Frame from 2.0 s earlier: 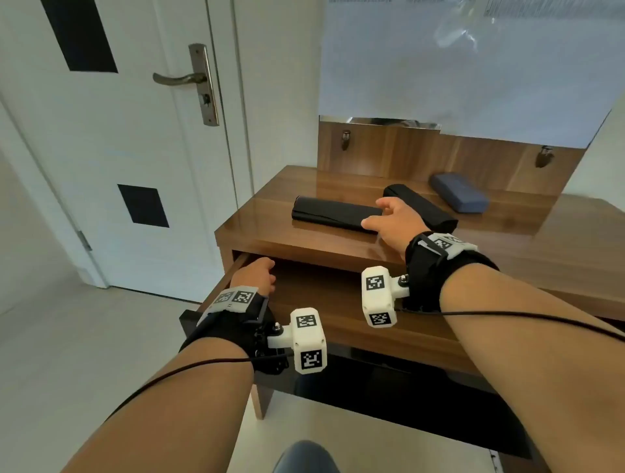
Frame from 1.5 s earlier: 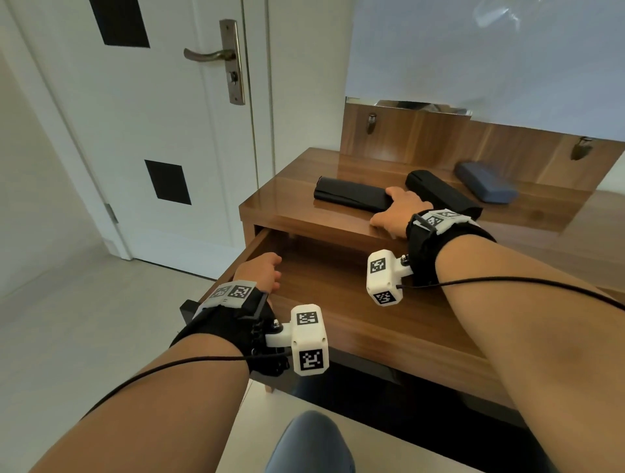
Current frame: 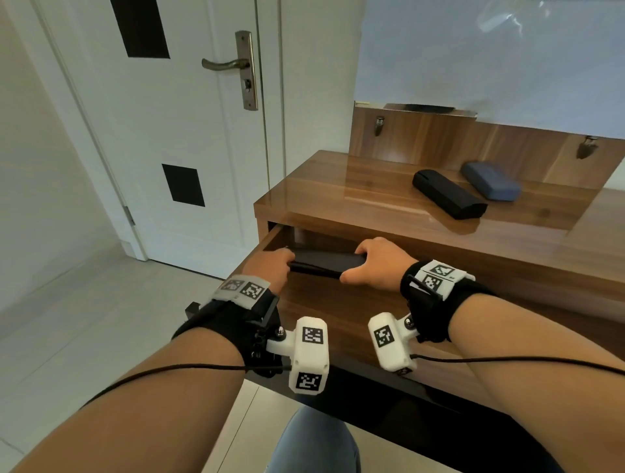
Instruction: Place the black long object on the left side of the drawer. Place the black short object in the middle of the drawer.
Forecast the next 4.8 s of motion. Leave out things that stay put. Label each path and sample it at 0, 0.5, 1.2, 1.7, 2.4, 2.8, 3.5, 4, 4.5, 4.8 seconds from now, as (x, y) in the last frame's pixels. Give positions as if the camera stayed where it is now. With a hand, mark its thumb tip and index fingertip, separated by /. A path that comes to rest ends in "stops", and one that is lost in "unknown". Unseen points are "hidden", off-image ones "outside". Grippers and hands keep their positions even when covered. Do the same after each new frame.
short black angular case: (449, 193) (449, 193) (449, 193) (449, 193) (445, 191) (447, 194) (424, 230) (407, 266) (411, 285) (411, 290)
left hand: (291, 250)/(290, 255) (309, 221)/(313, 224) (315, 249)/(310, 255) (318, 258)/(312, 259) (347, 248)/(346, 247) (364, 247)/(369, 250) (364, 249)/(362, 244) (364, 262)/(359, 240) (378, 289)/(366, 263) (377, 289)/(370, 265)
right hand: (336, 276)/(353, 256) (334, 288)/(351, 262) (332, 273)/(347, 248) (338, 275)/(347, 273) (437, 208)/(462, 189) (454, 214)/(473, 198) (457, 252)/(480, 232) (450, 295)/(464, 269) (451, 314)/(453, 284) (452, 314)/(452, 285)

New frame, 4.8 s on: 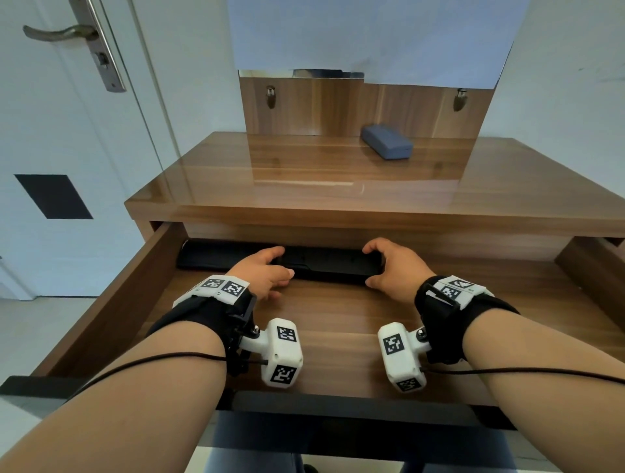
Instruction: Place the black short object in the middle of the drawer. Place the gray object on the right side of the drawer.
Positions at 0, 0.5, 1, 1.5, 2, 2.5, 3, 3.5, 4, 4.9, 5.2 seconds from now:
short black angular case: (330, 264) (322, 257) stops
gray glasses case: (386, 141) (386, 141) (386, 141) (386, 141) (385, 138) (384, 138) (385, 144) (387, 173) (382, 208) (398, 261) (421, 259)
left hand: (290, 272)/(281, 248) (281, 259)/(281, 243) (284, 259)/(289, 248) (299, 229)/(307, 219) (305, 163)/(313, 158) (319, 168)/(330, 167) (319, 168)/(328, 173) (312, 172)/(317, 175) (311, 226)/(312, 227) (341, 267)/(345, 244) (361, 280)/(355, 254)
right hand: (367, 280)/(363, 250) (360, 269)/(360, 242) (354, 263)/(352, 244) (362, 203)/(362, 196) (380, 143)/(401, 133) (367, 154)/(395, 140) (382, 146)/(400, 140) (413, 180)/(427, 165) (426, 226)/(433, 202) (431, 287)/(418, 242) (453, 280)/(442, 239)

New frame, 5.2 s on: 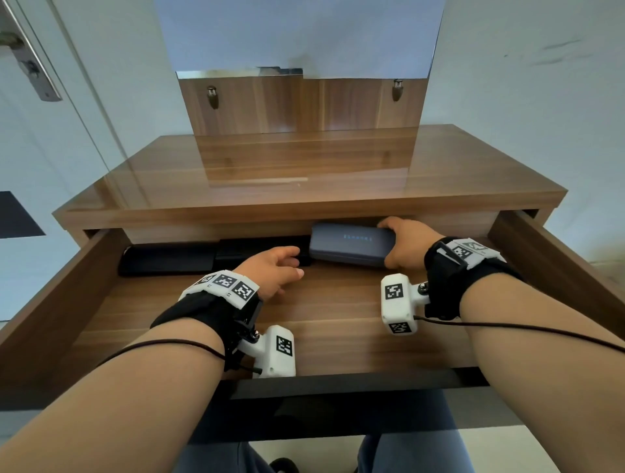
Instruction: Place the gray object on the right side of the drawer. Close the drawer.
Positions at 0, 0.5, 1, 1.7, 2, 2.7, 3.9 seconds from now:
gray glasses case: (353, 245) (351, 250) (350, 249) (340, 265) (340, 265) (340, 265) hidden
wooden drawer with black front: (320, 312) (320, 312) (320, 312) (320, 312) (320, 312) (320, 312) (312, 251)
left hand: (299, 270)/(297, 246) (296, 271)/(289, 247) (295, 269)/(290, 249) (264, 211)/(271, 201) (254, 204)/(262, 197) (247, 200)/(256, 195) (245, 218)/(255, 209)
right hand: (387, 262)/(379, 225) (389, 264)/(376, 226) (386, 252)/(380, 228) (347, 244)/(348, 225) (327, 298)/(318, 262) (326, 402)/(283, 318) (324, 227)/(332, 197)

